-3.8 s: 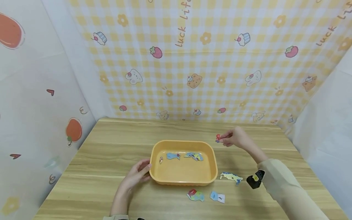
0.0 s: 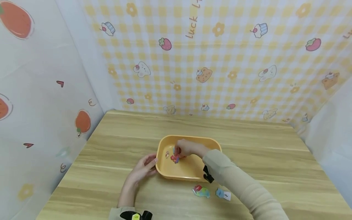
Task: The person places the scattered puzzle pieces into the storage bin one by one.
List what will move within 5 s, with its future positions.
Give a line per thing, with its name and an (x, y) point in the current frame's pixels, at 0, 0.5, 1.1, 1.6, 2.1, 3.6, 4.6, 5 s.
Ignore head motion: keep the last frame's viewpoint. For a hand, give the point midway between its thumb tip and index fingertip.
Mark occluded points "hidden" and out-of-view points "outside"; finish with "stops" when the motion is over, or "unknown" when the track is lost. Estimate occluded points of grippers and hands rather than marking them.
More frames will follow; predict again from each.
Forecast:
long yellow and blue puzzle piece: (238, 176) (238, 176) (238, 176) (238, 176) (238, 176) (243, 171) (229, 152) (218, 151)
right hand: (176, 158) (180, 152) (201, 150) (218, 145) (229, 160) (240, 170) (227, 151) (215, 149)

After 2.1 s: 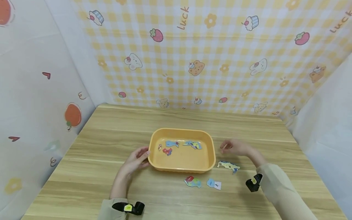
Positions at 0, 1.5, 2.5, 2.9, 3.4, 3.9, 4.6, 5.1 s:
long yellow and blue puzzle piece: (229, 166) (233, 161) (220, 143) (209, 143) (198, 144) (188, 147) (183, 153) (183, 151)
right hand: (220, 151) (230, 161) (218, 142) (207, 141) (195, 143) (187, 147) (179, 151) (179, 149)

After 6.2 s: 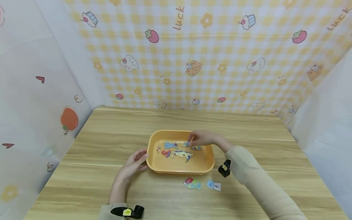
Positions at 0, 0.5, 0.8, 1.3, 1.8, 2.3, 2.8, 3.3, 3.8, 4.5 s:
blue and white puzzle piece: (213, 185) (213, 185) (213, 185) (213, 185) (213, 185) (214, 186) (216, 174) (223, 161) (227, 153) (225, 147)
right hand: (187, 144) (204, 138) (213, 142) (213, 168) (207, 177) (206, 178) (210, 175) (218, 164) (221, 154) (221, 144)

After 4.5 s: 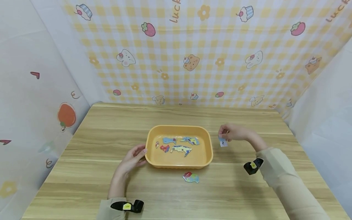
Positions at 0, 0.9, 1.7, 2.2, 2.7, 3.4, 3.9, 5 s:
blue and white puzzle piece: (223, 141) (203, 146) (198, 154) (197, 154) (197, 154) (197, 154) (197, 154) hidden
red, green and blue puzzle piece: (191, 178) (191, 178) (191, 178) (191, 178) (191, 178) hidden hidden (180, 169)
right hand: (219, 138) (199, 142) (194, 150) (189, 149) (180, 168) (189, 179) (183, 177) (175, 169)

